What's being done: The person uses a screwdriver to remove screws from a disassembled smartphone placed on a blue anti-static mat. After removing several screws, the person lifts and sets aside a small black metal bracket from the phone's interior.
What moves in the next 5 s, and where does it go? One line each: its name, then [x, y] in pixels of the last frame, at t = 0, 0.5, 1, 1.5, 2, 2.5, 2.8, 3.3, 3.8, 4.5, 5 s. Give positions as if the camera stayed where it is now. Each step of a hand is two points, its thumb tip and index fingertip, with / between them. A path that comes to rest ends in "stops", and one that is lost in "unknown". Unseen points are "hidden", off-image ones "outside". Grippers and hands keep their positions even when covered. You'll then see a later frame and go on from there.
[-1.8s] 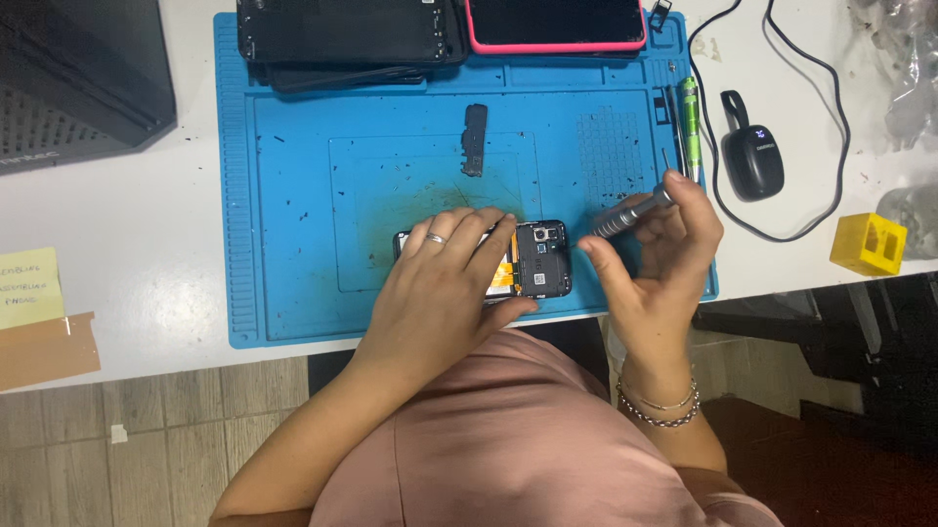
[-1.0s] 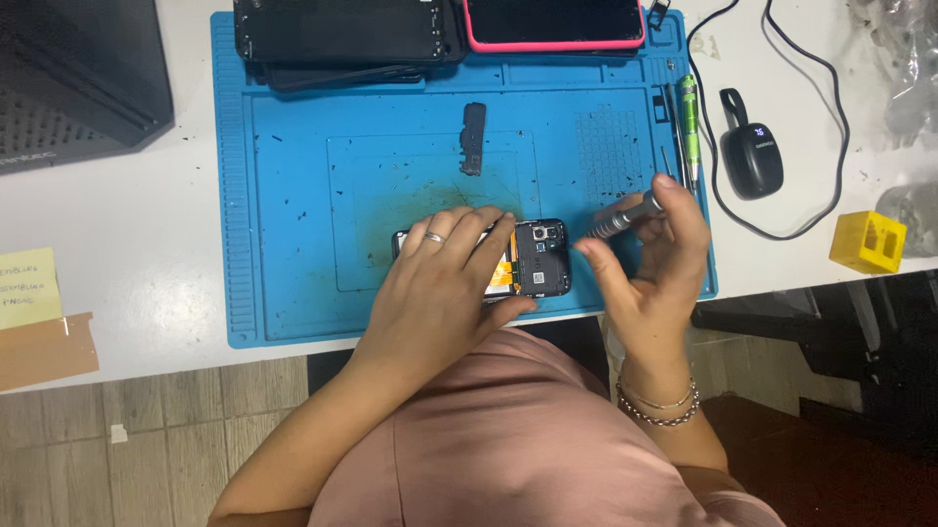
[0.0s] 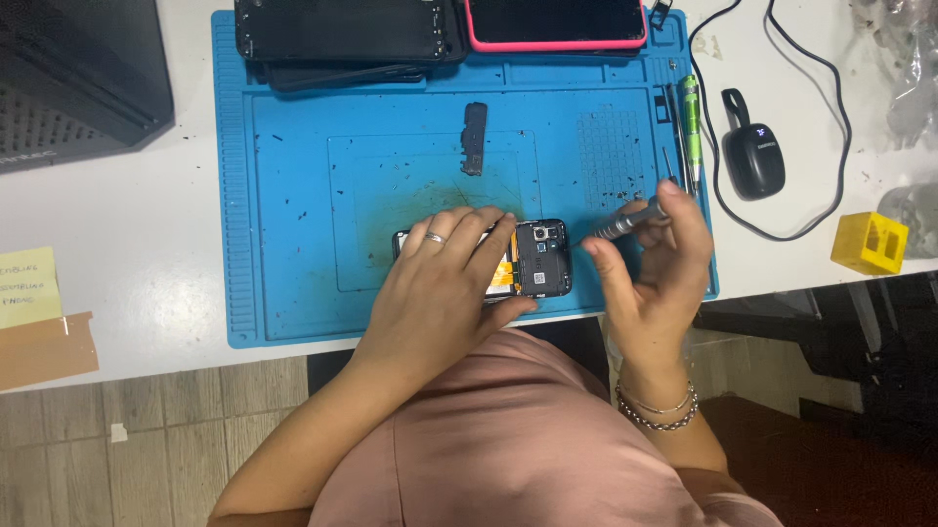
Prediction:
right hand: [593, 244]/[666, 192] [609, 244]/[664, 194] [596, 252]/[657, 193] [590, 244]/[662, 188] [586, 254]/[661, 189] [621, 241]/[662, 181] [614, 238]/[667, 177] [595, 238]/[666, 180] stops

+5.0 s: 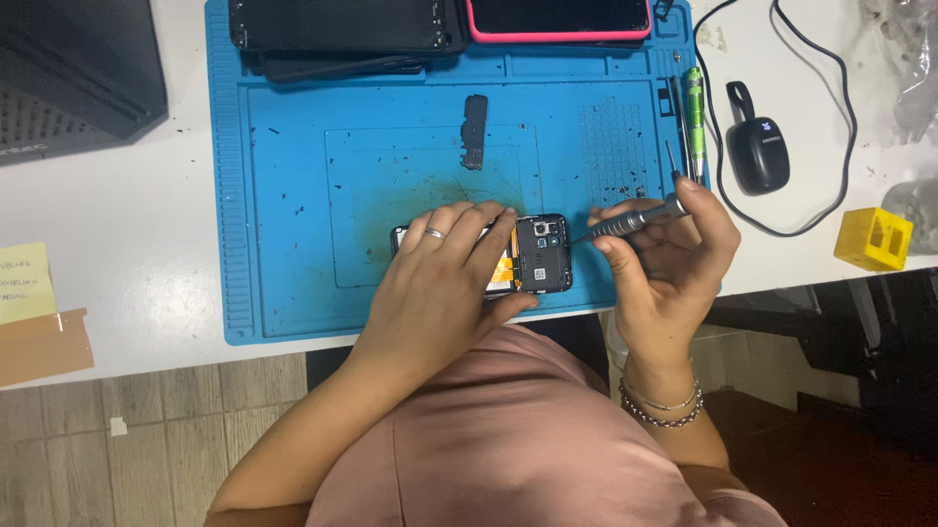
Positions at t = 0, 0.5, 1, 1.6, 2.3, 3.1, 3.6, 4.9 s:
gray metal precision screwdriver: [630, 221] [633, 223] [630, 222] [627, 220] [640, 233] [622, 239] stops
right hand: [601, 236]/[679, 191] [606, 234]/[684, 197] [602, 239]/[679, 191] [604, 234]/[673, 187] [610, 251]/[698, 193] [591, 257]/[662, 203] [587, 265]/[652, 211] [583, 267]/[659, 205]

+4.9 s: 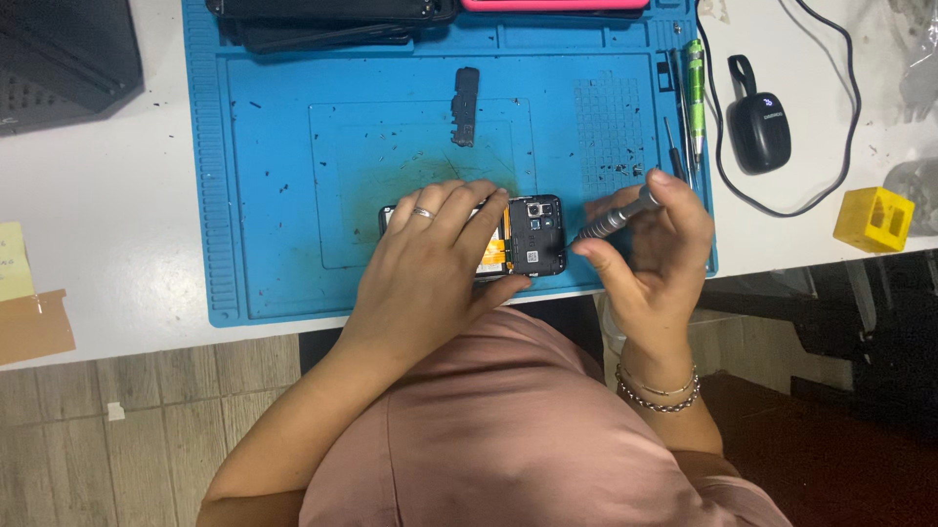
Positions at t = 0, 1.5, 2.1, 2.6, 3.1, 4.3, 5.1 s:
gray metal precision screwdriver: [616, 218] [615, 218] [619, 221] [624, 226] [640, 217] [652, 144] [635, 222]
left hand: [526, 278]/[504, 194] [527, 278]/[504, 194] [527, 278]/[504, 194] [526, 279]/[503, 193] [529, 280]/[504, 194] [569, 266]/[534, 157] [529, 278]/[518, 200]
right hand: [579, 246]/[658, 180] [592, 242]/[659, 173] [619, 233]/[660, 180] [643, 227]/[672, 190] [628, 230]/[701, 184] [634, 148]/[721, 116] [616, 230]/[682, 186]

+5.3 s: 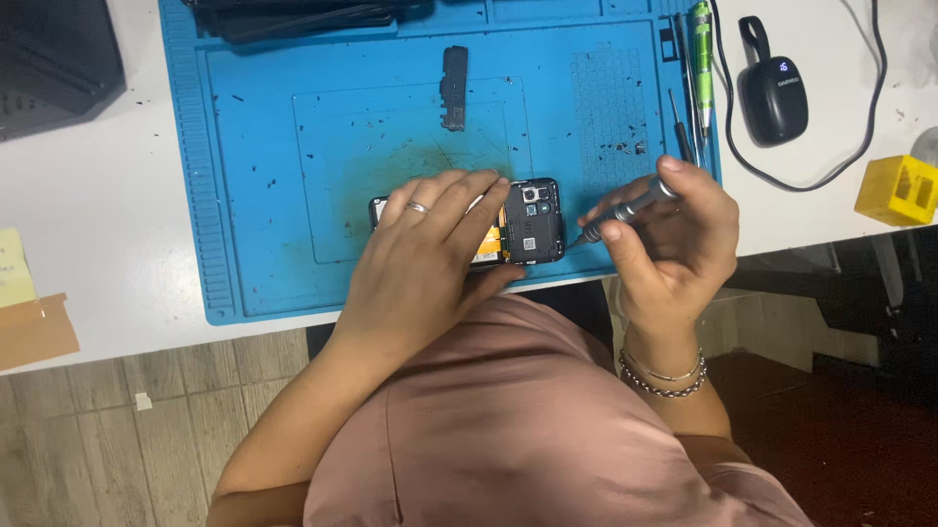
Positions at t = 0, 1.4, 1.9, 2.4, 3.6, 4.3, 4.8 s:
gray metal precision screwdriver: [623, 212] [603, 227] [601, 228] [606, 213] [612, 225] [620, 215] [620, 221]
left hand: [522, 267]/[504, 186] [521, 267]/[503, 186] [521, 271]/[504, 189] [522, 267]/[502, 189] [520, 269]/[501, 187] [520, 268]/[501, 186] [514, 261]/[532, 227]
right hand: [606, 222]/[666, 170] [565, 259]/[634, 189] [558, 269]/[632, 189] [597, 238]/[641, 167] [611, 238]/[658, 185] [594, 238]/[669, 173] [594, 245]/[673, 184]

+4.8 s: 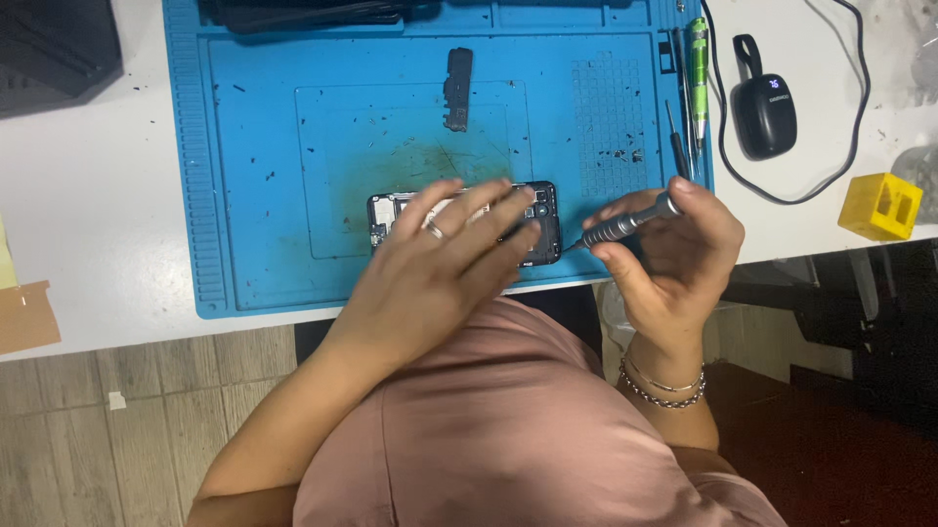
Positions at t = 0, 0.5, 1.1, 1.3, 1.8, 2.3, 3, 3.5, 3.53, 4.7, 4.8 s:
gray metal precision screwdriver: [623, 224] [623, 226] [621, 233] [623, 233] [615, 236] [609, 229] [625, 227] [668, 213] [669, 212] [685, 205] [686, 207]
left hand: [516, 261]/[535, 228] [524, 279]/[549, 253] [524, 309]/[553, 258] [523, 305]/[554, 263] [523, 300]/[551, 261] [521, 305]/[551, 262] [530, 286]/[552, 250] [566, 276]/[553, 292] [567, 275]/[553, 291] [504, 159]/[521, 144] [497, 143]/[510, 138]
right hand: [596, 247]/[676, 189] [592, 249]/[675, 194] [594, 254]/[673, 198] [594, 254]/[672, 198] [579, 258]/[659, 205] [588, 253]/[650, 195] [603, 245]/[680, 192] [637, 226]/[746, 176] [639, 225]/[747, 177] [649, 216]/[767, 168] [652, 217]/[768, 170]

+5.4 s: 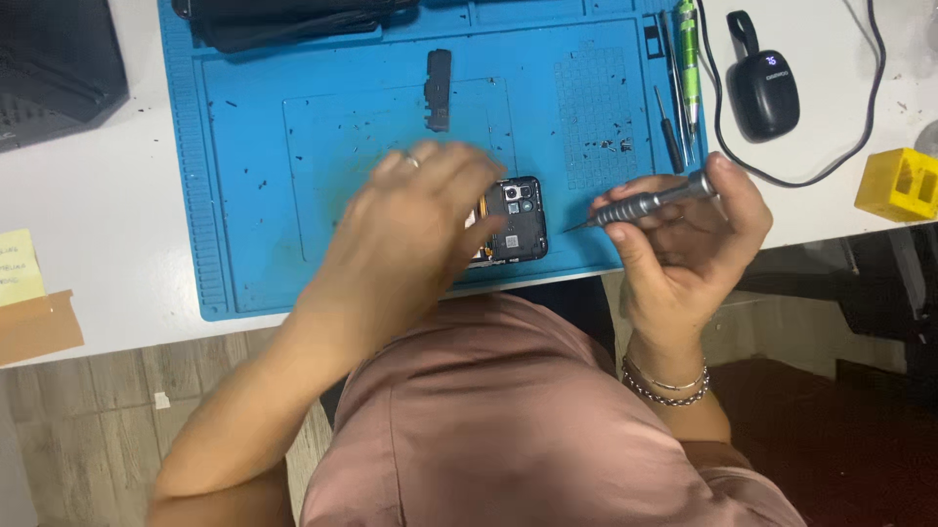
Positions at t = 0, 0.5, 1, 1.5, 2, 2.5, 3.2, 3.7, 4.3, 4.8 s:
gray metal precision screwdriver: [642, 203] [599, 218] [628, 210] [627, 201] [576, 144] [553, 154] stops
left hand: [496, 221]/[497, 181] [499, 266]/[511, 181] [506, 253]/[517, 169] [511, 254]/[512, 184] [508, 256]/[507, 185] [506, 257]/[504, 188] stops
right hand: [613, 218]/[715, 170] [567, 240]/[657, 183] [601, 224]/[702, 173] [595, 214]/[697, 163] [541, 170]/[621, 94] [532, 186]/[588, 109] [535, 174]/[583, 103] [536, 175]/[583, 96] stops

